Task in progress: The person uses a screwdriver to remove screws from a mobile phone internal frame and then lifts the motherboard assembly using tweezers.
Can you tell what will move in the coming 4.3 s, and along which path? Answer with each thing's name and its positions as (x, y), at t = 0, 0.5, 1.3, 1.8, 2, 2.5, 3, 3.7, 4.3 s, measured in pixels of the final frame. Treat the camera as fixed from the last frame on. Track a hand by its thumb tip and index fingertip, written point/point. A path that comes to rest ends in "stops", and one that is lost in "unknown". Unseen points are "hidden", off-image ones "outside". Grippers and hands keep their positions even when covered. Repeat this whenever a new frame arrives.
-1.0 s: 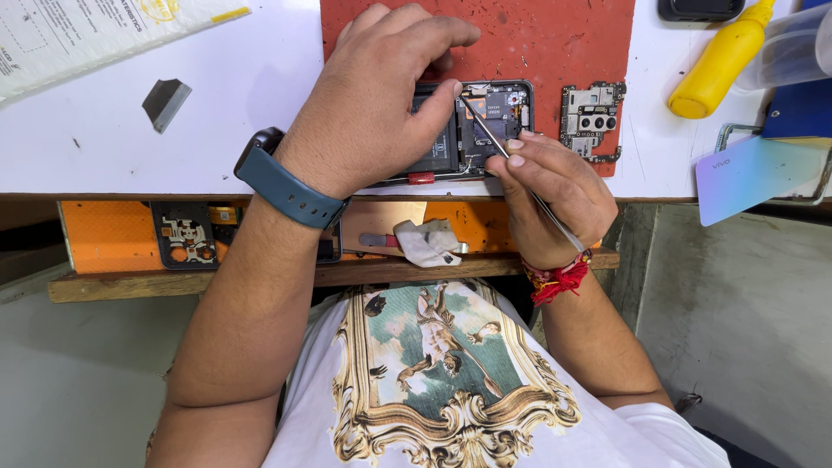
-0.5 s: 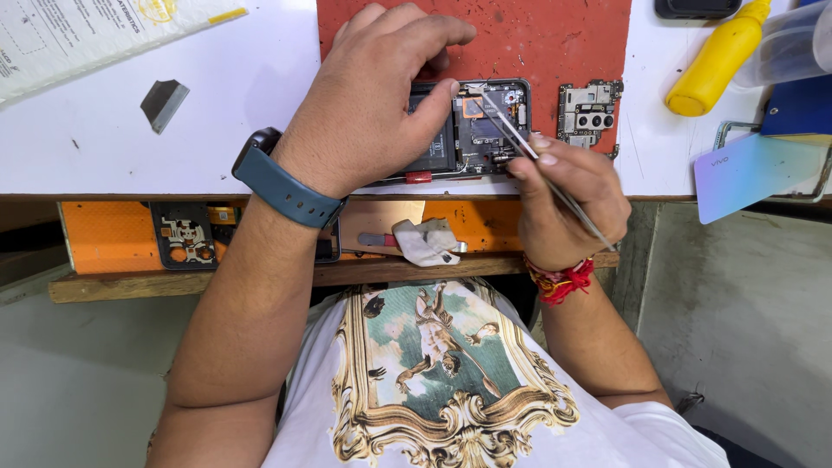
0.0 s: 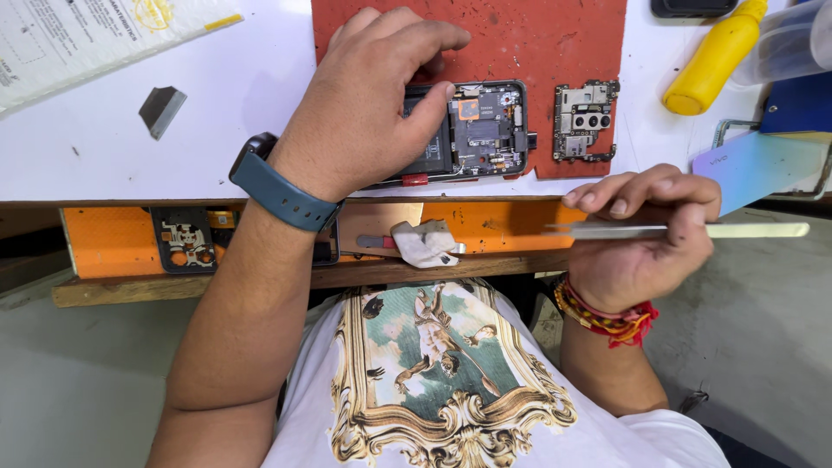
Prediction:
metal tweezers: (679, 230) (587, 175) (520, 171) (518, 170) (516, 170) (515, 170) (515, 172) (632, 228) hidden
left hand: (432, 91)/(452, 48) (432, 84)/(462, 34) (435, 87)/(463, 34) (435, 87)/(462, 35) (434, 87)/(461, 36) (435, 86)/(463, 33) (435, 87)/(462, 36) (433, 90)/(459, 39) (436, 77)/(453, 44)
right hand: (710, 211)/(658, 198) (554, 162)/(584, 153) (492, 154)/(516, 164) (490, 152)/(514, 165) (488, 152)/(511, 165) (486, 153)/(509, 164) (486, 153)/(508, 167) (645, 209)/(645, 194) (566, 160)/(626, 114)

